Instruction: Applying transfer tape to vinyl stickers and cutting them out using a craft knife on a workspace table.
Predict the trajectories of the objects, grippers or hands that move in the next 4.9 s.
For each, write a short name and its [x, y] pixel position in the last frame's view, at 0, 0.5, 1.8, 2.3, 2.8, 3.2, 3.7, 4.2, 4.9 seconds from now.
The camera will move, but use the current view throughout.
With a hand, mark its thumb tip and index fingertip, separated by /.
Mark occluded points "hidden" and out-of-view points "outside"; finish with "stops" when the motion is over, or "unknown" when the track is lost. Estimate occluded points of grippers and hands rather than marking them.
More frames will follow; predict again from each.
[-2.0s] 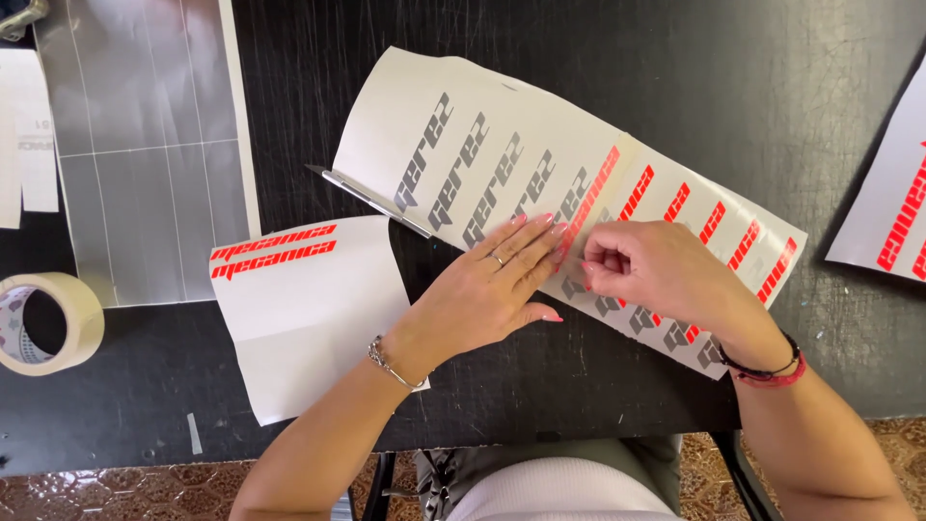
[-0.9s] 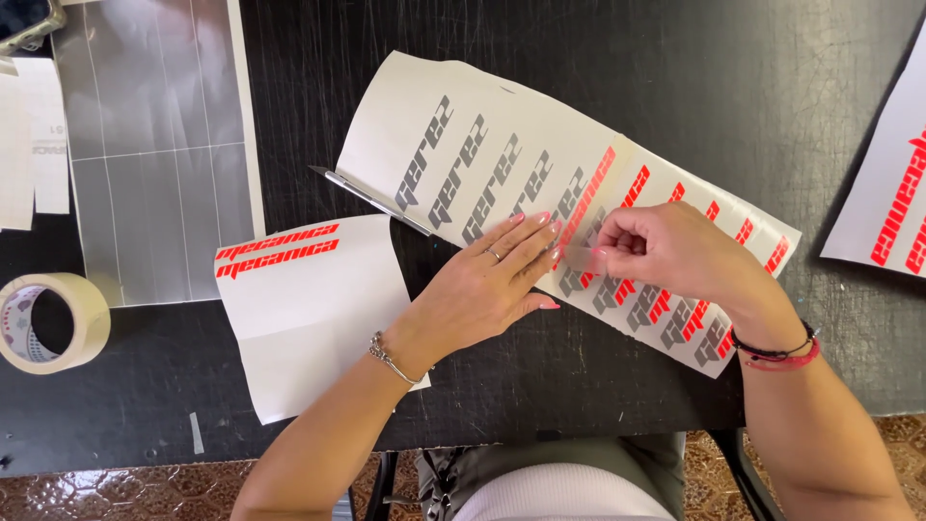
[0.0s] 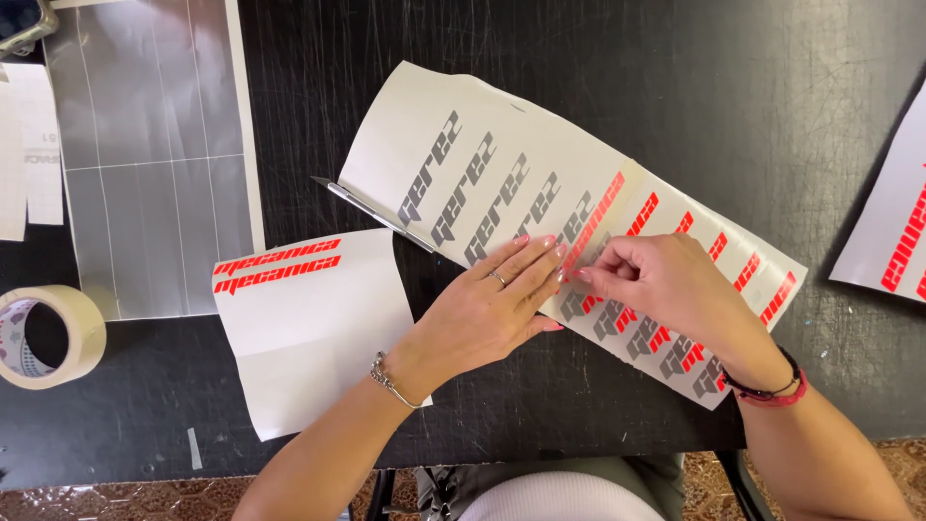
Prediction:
left hand: [561, 324]/[559, 267] [563, 323]/[564, 262] [570, 322]/[569, 266] [568, 327]/[568, 271] [584, 321]/[575, 264] [576, 329]/[575, 255] [577, 331]/[573, 259] [580, 336]/[567, 261] [579, 328]/[567, 264]
right hand: [576, 277]/[609, 302] [589, 276]/[617, 297] [613, 264]/[628, 288] [619, 262]/[642, 282] [618, 263]/[636, 282] [609, 260]/[632, 283] [626, 258]/[656, 280] [583, 257]/[614, 270] [596, 249]/[623, 262]

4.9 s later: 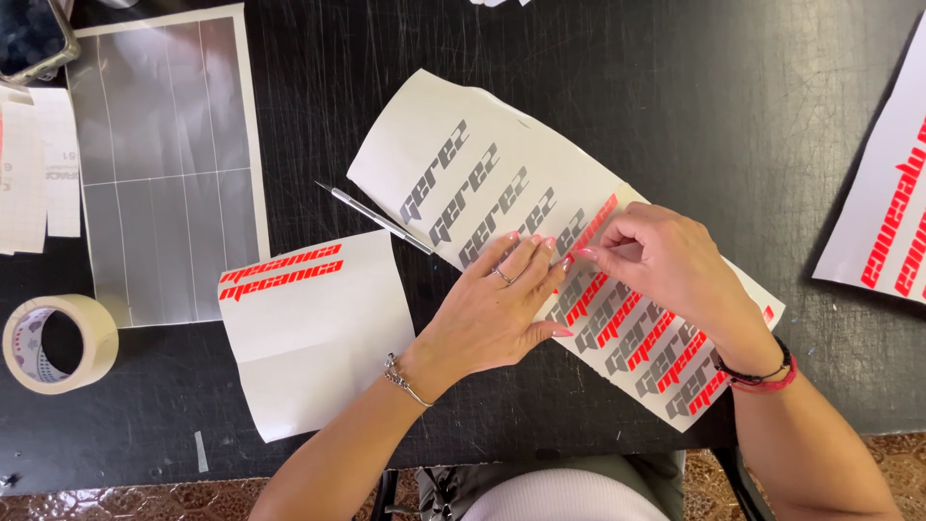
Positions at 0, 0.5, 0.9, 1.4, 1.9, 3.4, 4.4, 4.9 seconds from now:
left hand: [571, 327]/[559, 266] [581, 321]/[577, 251] [580, 334]/[570, 253] [579, 334]/[570, 249] [578, 329]/[574, 247] [580, 331]/[583, 258] [587, 341]/[584, 259] [584, 340]/[583, 257]
right hand: [586, 251]/[613, 263] [586, 255]/[606, 262] [592, 256]/[611, 260] [593, 251]/[613, 260] [603, 249]/[619, 246] [622, 258]/[597, 256] [625, 254]/[630, 252] [632, 255]/[634, 253]

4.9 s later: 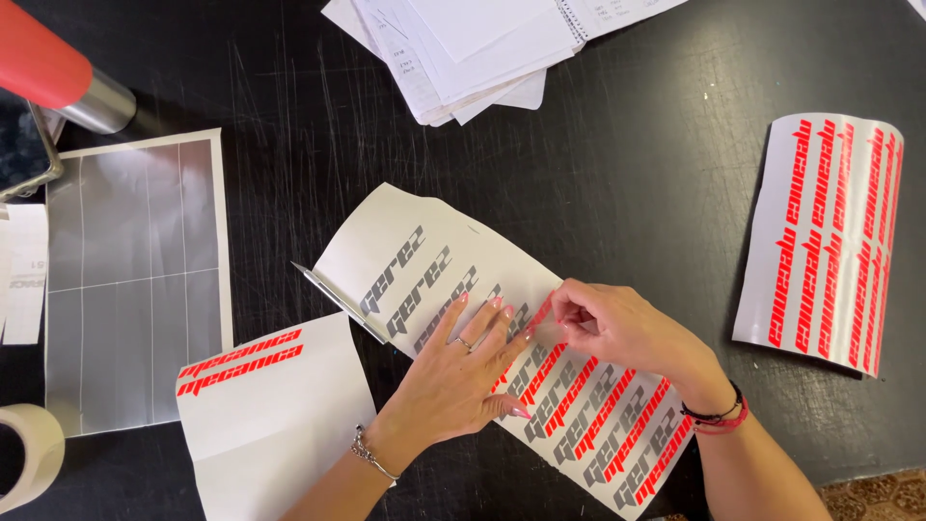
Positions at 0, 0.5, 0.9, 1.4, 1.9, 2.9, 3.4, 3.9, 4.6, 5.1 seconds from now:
left hand: [533, 414]/[527, 334] [534, 413]/[531, 329] [534, 410]/[532, 331] [534, 405]/[521, 342] [537, 408]/[531, 334] [517, 386]/[515, 334] [520, 386]/[512, 332] [525, 387]/[516, 327] [537, 397]/[517, 324] [525, 390]/[520, 333]
right hand: [571, 329]/[571, 327] [568, 340]/[535, 332] [574, 334]/[540, 337] [572, 343]/[545, 345] [569, 345]/[540, 346] [566, 347]/[530, 339] [552, 344]/[536, 358] [548, 345]/[525, 352] [549, 352]/[582, 371] [552, 348]/[575, 373]

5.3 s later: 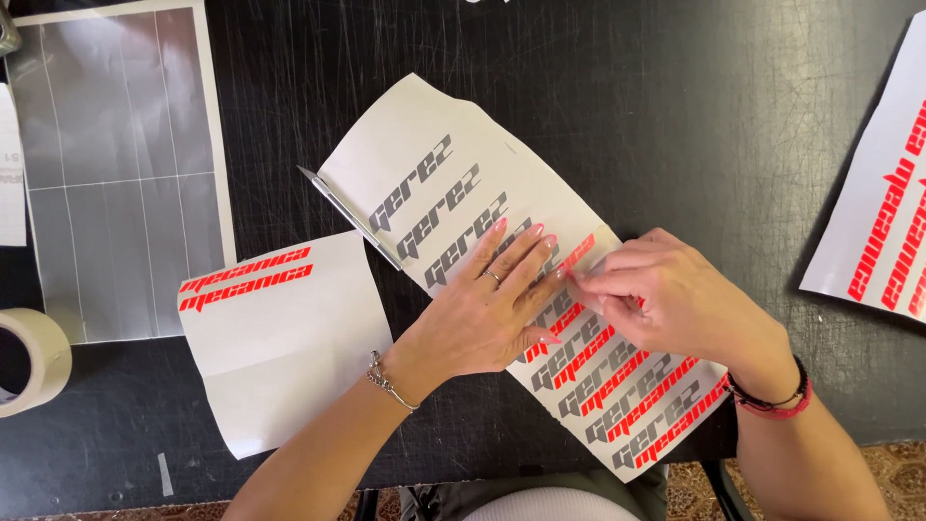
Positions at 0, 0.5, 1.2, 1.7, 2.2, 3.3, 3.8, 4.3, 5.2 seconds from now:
strip of translucent beige transfer tape: [579, 274] [588, 279] [579, 275] [587, 279] [593, 281] [606, 270] [600, 273] [601, 273] [598, 281]
left hand: [560, 331]/[559, 271] [561, 324]/[560, 273] [563, 328]/[560, 276] [559, 325]/[558, 270] [562, 323]/[571, 260] [564, 345]/[561, 264] [565, 339]/[561, 260] [566, 343]/[559, 265] [509, 299]/[553, 238]
right hand: [600, 285]/[623, 315] [600, 287]/[605, 302] [598, 290]/[601, 311] [605, 287]/[593, 300] [618, 280]/[596, 292] [642, 269]/[599, 263] [627, 275]/[583, 274] [615, 282]/[580, 273] [615, 278]/[579, 283]

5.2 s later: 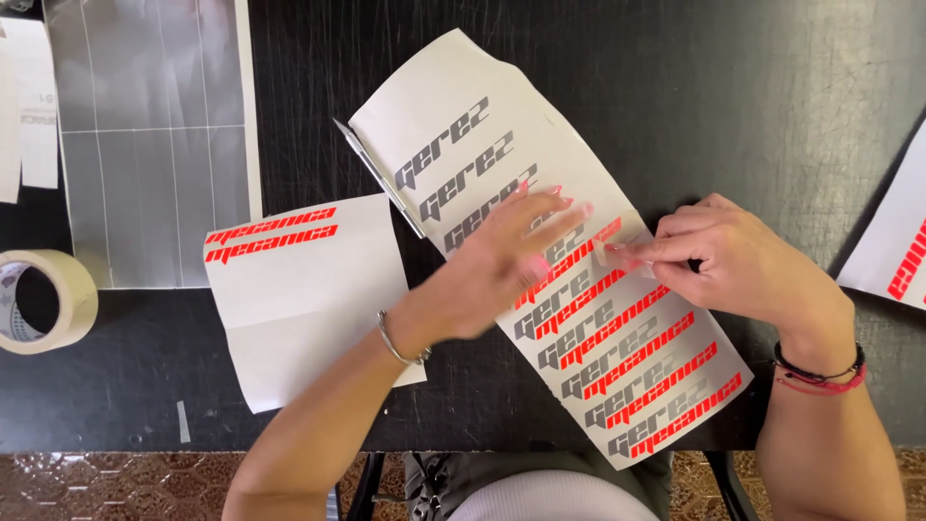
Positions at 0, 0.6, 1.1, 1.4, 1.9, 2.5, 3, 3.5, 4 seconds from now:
strip of translucent beige transfer tape: [628, 260] [634, 257] [650, 253] [651, 252] [645, 238] [644, 235] [642, 235] [648, 229] [660, 228]
left hand: [543, 265]/[589, 210] [592, 328]/[597, 237] [590, 327]/[598, 241] [586, 320]/[590, 227] [588, 322]/[601, 232] [582, 316]/[591, 225] [591, 318]/[596, 237] [594, 316]/[600, 234] [605, 331]/[600, 236]
right hand: [646, 258]/[608, 261] [657, 256]/[612, 252] [690, 254]/[637, 245] [676, 255]/[632, 243] [668, 247]/[619, 241] [667, 247]/[606, 244] [671, 247]/[606, 245] [685, 236]/[622, 237] [697, 232]/[626, 238]

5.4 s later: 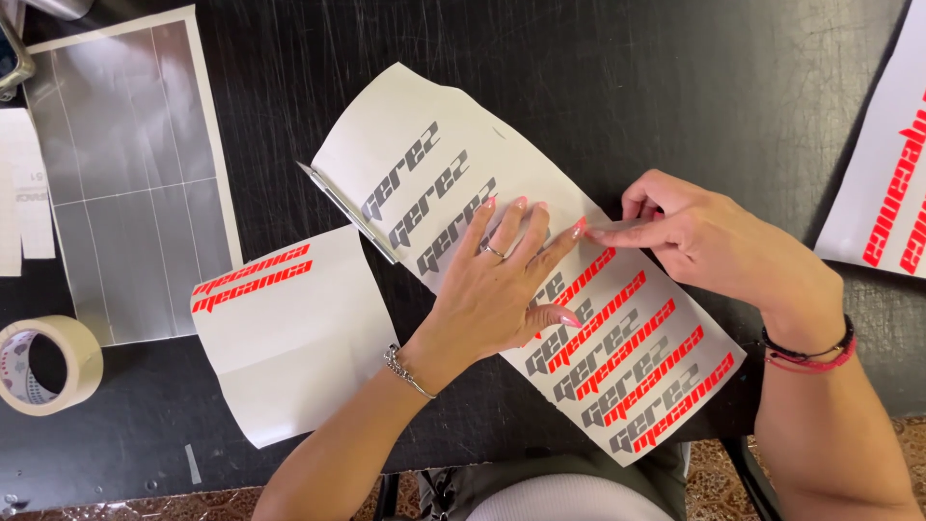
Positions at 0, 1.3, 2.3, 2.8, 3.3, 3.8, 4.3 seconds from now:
strip of translucent beige transfer tape: [622, 226] [624, 224] [728, 173] [618, 267] [427, 407] [389, 391] [267, 356]
left hand: [583, 321]/[578, 224] [579, 308]/[578, 222] [506, 296]/[496, 172] [188, 367]/[203, 341] [400, 443]/[393, 440] [329, 414]/[332, 467] [210, 434]/[186, 360]
right hand: [665, 228]/[591, 237] [671, 225]/[596, 234] [758, 165]/[747, 80] [640, 250]/[587, 181] [437, 369]/[385, 335] [451, 332]/[428, 337] [351, 336]/[349, 309]

